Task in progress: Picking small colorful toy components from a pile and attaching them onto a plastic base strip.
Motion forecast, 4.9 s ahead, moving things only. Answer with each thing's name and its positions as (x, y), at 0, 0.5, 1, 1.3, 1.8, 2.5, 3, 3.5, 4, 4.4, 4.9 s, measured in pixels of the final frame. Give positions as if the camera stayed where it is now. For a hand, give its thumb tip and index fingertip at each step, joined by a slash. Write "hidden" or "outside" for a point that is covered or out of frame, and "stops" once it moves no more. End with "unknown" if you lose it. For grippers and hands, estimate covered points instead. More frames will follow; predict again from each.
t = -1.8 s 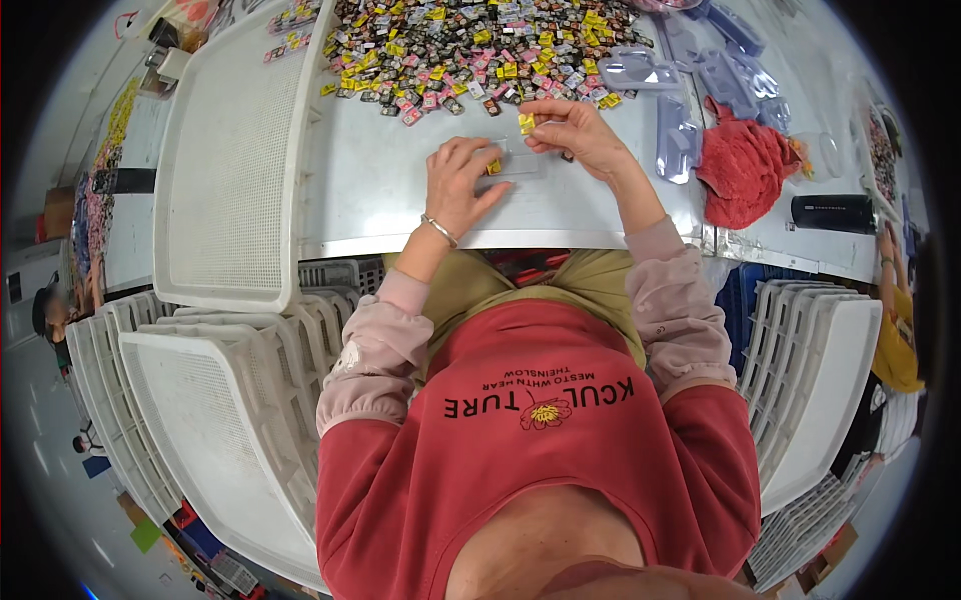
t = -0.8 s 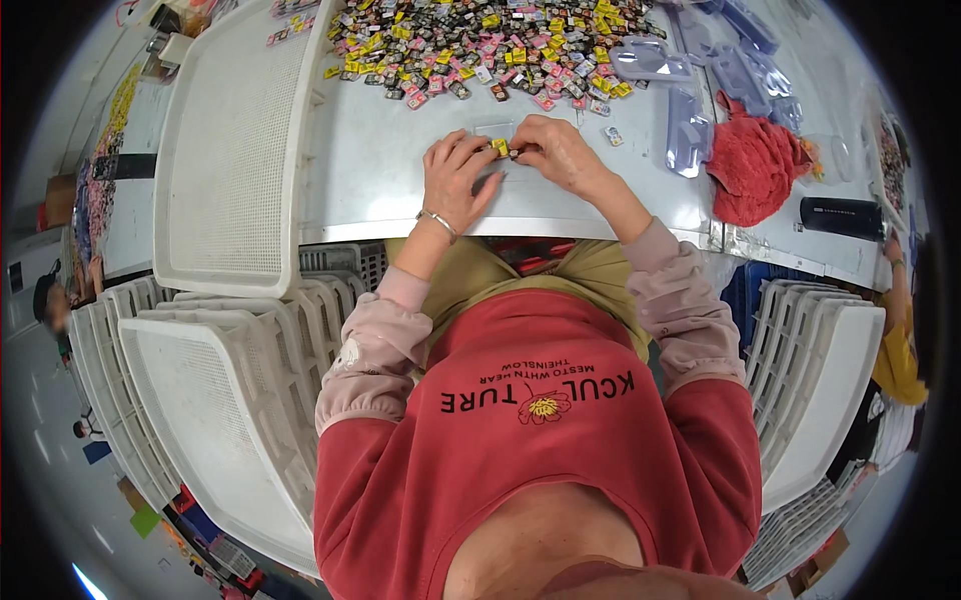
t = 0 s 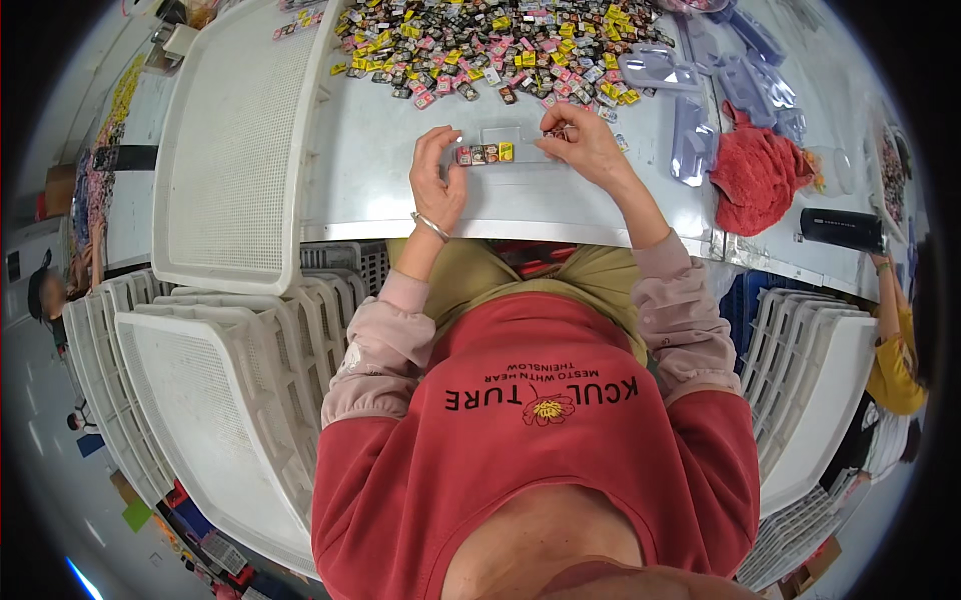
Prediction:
dark brown toy tile: (557, 132) (528, 138) (537, 134) (539, 132) (516, 145) stops
pale gray toy tile: hidden hidden hidden hidden hidden hidden hidden hidden (552, 130) (523, 136) (521, 125)
left hand: (455, 163)/(458, 136) (467, 163)/(474, 143) (469, 164)/(478, 144) (460, 161)/(463, 138) (504, 180)/(511, 157) (499, 180)/(508, 156) (510, 191)/(511, 145) (417, 178)/(421, 158) (484, 149)/(489, 133) (506, 133)/(513, 130) (500, 126)/(511, 121)
right hand: (537, 143)/(538, 133) (534, 141)/(524, 128) (540, 141)/(530, 119) (546, 138)/(540, 123) (526, 143)/(530, 141) (519, 153)/(517, 149) (578, 116)/(571, 107) (494, 76)/(491, 63) (548, 137)/(543, 116) (537, 150)/(529, 121) (529, 135)/(524, 116)

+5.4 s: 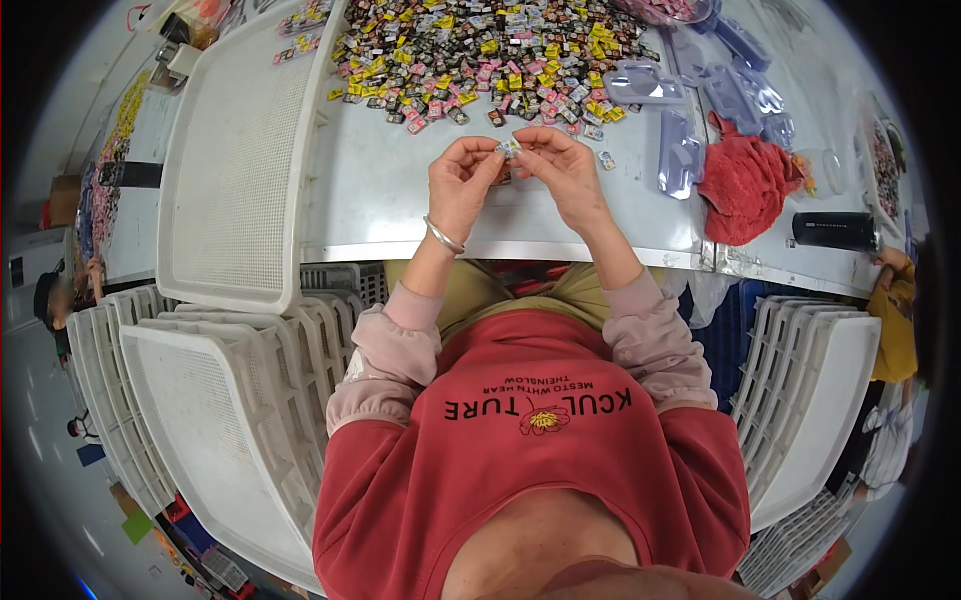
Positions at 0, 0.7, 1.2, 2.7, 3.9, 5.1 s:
pale gray toy tile: (510, 148) (525, 152) (519, 172) (523, 166) (518, 171) (517, 163)
left hand: (498, 154)/(500, 145) (485, 188)/(492, 171) (489, 204)/(499, 180) (498, 209)/(512, 182) (468, 200)/(474, 175) (497, 205)/(506, 177)
right hand: (520, 153)/(514, 137) (532, 148)/(525, 140) (528, 168)/(521, 160) (526, 168)/(532, 168) (559, 165)/(551, 158) (527, 164)/(526, 152)

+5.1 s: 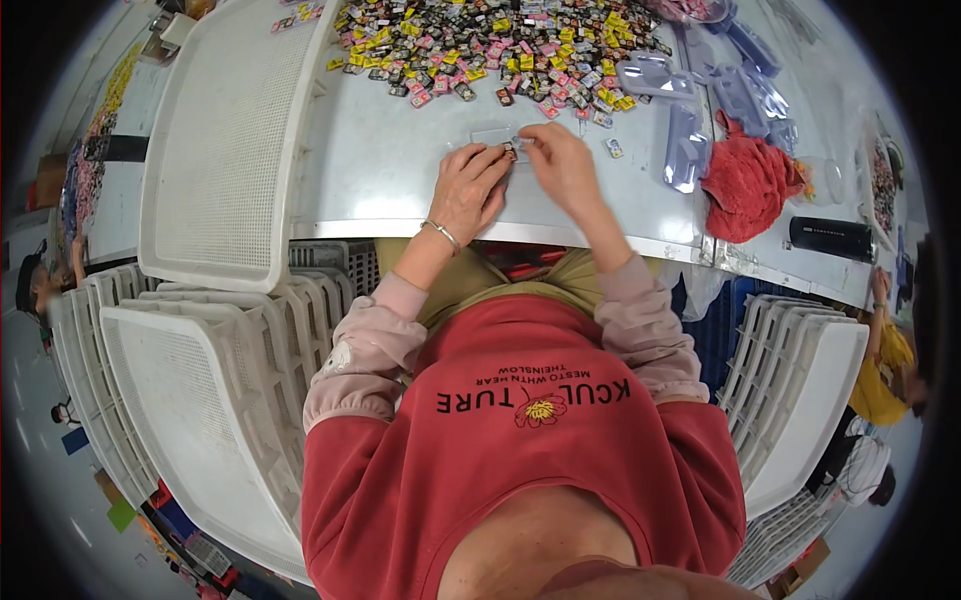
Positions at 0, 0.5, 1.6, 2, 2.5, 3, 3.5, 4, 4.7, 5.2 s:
left hand: (497, 186)/(508, 158) (490, 186)/(504, 166) (496, 203)/(501, 162) (501, 202)/(506, 162) (505, 207)/(512, 166) (506, 205)/(513, 164) (506, 202)/(508, 161) (502, 204)/(504, 166) (404, 152)/(401, 131) (503, 181)/(495, 143)
right hand: (529, 146)/(528, 133) (531, 147)/(528, 143) (583, 63)/(576, 53) (501, 6)/outside outside outside (467, 12)/(457, 6) (428, 13)/(409, 4) (567, 142)/(562, 126) (581, 151)/(576, 140)

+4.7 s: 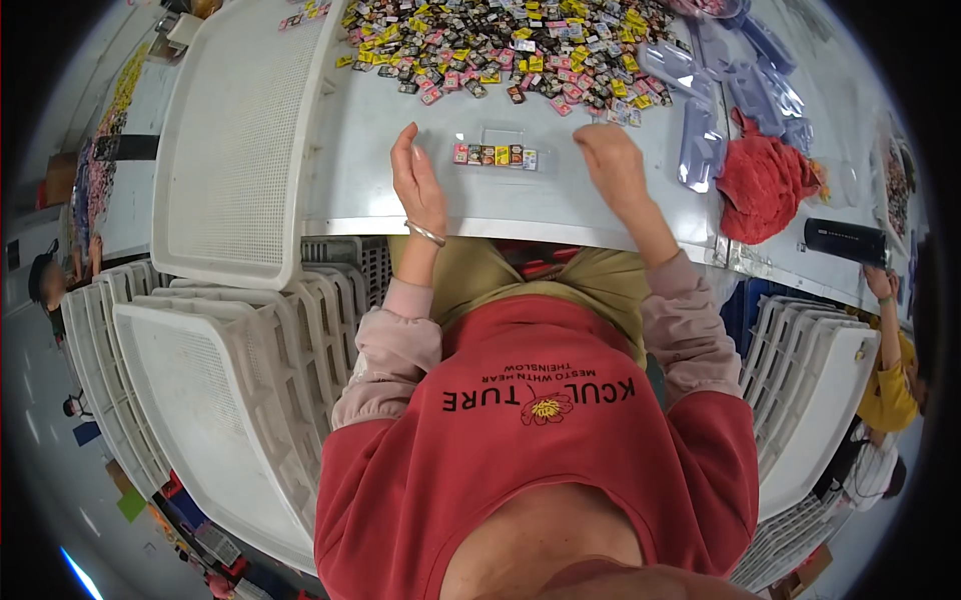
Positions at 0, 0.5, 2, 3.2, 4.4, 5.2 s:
pink toy tile: hidden hidden hidden (538, 110) (560, 138) (534, 150)
dark brown toy tile: hidden (581, 152) hidden hidden (588, 112) (588, 112)
left hand: (415, 149)/(412, 127) (516, 177)/(507, 139) (523, 180)/(525, 146) (526, 104)/(527, 99) (484, 159)/(490, 147) (521, 178)/(530, 156)
right hand: (581, 139)/(575, 122) (594, 147)/(590, 137) (559, 154)/(553, 136) (534, 117)/(540, 102) (551, 152)/(551, 127) (539, 148)/(549, 148)

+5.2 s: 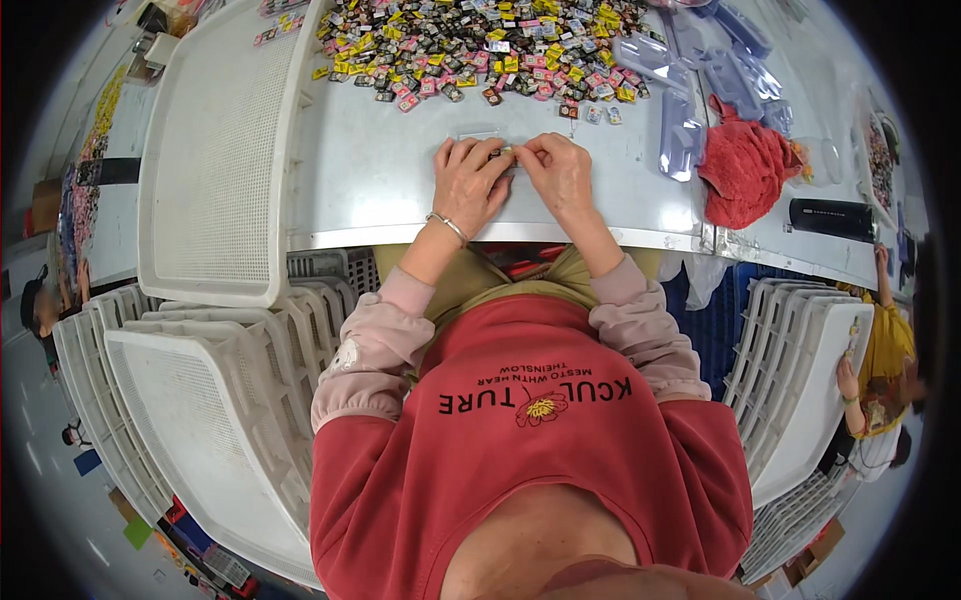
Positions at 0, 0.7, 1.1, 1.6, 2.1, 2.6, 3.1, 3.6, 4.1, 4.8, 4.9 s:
pale gray toy tile: hidden hidden hidden (563, 154) (563, 154) (562, 147) (465, 141) stops
left hand: (503, 180)/(511, 157) (506, 172)/(508, 155) (505, 175)/(509, 155) (496, 178)/(504, 154) (531, 200)/(523, 146) (438, 171)/(421, 138) (459, 185)/(455, 160) (462, 187)/(457, 156) (470, 191)/(466, 149) (466, 191)/(462, 149) (459, 183)/(453, 143)
right hand: (520, 149)/(530, 149) (522, 162)/(525, 151) (524, 162)/(521, 145) (534, 174)/(515, 153) (597, 145)/(584, 117) (560, 158)/(552, 136) (473, 149)/(470, 140) (500, 131)/(487, 125) (590, 112)/(583, 101) (568, 113)/(566, 102) (565, 116)/(564, 104)

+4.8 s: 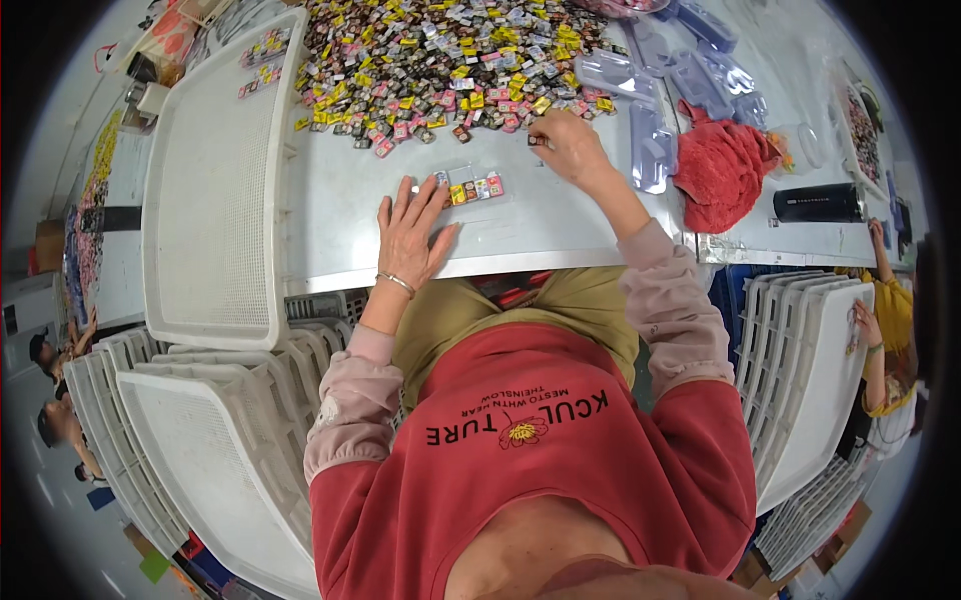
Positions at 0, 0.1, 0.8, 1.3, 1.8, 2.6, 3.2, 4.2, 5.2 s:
dark brown toy tile: (536, 139) (535, 137) (467, 173) (460, 175) (464, 166) (461, 172) stops
left hand: (450, 226)/(443, 187) (442, 220)/(434, 182) (457, 226)/(450, 187) (456, 227)/(450, 187) (454, 225)/(447, 183) (455, 224)/(451, 189) (457, 229)/(453, 190) (432, 202)/(397, 161) (429, 207)/(417, 174)
right hand: (543, 139)/(541, 129) (541, 143)/(539, 131) (474, 164)/(466, 156) (469, 175)/(462, 167) (467, 160)/(462, 158) (463, 163)/(461, 162) (470, 162)/(462, 159) (549, 88)/(555, 79) (548, 102)/(540, 87)

